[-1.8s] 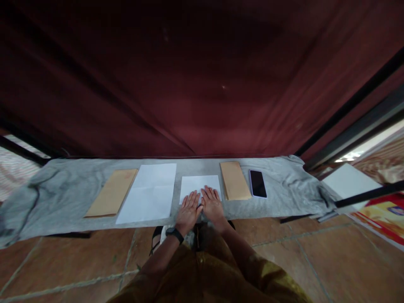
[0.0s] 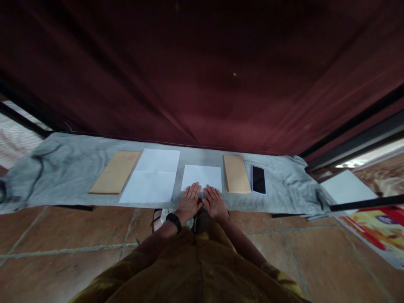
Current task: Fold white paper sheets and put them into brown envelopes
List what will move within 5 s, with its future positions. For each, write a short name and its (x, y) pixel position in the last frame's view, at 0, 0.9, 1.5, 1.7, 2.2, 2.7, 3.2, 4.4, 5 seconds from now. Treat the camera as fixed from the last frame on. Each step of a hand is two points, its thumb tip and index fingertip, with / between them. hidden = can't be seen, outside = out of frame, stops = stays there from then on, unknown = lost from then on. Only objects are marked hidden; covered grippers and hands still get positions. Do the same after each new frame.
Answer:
left hand: (201, 202)/(201, 188) (198, 197)/(197, 184) (204, 182)/(203, 171) (203, 180)/(201, 169) (201, 183)/(201, 173) (200, 183)/(200, 174) (195, 186)/(192, 176) (187, 188)/(185, 179) (186, 187)/(182, 180)
right hand: (204, 201)/(203, 190) (210, 204)/(211, 192) (210, 204)/(211, 192) (210, 204)/(211, 192) (204, 185)/(204, 177) (203, 182)/(203, 174) (204, 183)/(205, 174) (203, 202)/(202, 191) (209, 204)/(209, 193)

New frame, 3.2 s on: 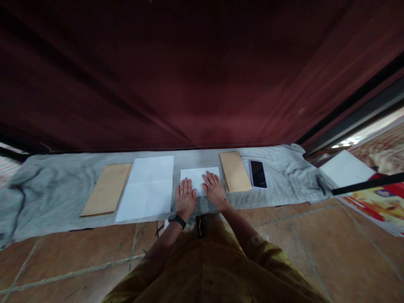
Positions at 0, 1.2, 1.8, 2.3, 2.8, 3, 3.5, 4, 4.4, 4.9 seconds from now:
left hand: (194, 191)/(190, 181) (186, 194)/(183, 185) (185, 193)/(180, 186) (185, 192)/(182, 195) (185, 195)/(183, 197) (185, 196)/(183, 198) (187, 195)/(185, 196) (186, 194)/(184, 192) stops
right hand: (203, 186)/(203, 176) (205, 207)/(202, 195) (211, 207)/(209, 196) (212, 207)/(210, 196) (202, 207)/(200, 196) (206, 207)/(204, 196) (198, 199)/(197, 191) (197, 193)/(195, 186) (197, 186)/(194, 179) (197, 185)/(197, 176)

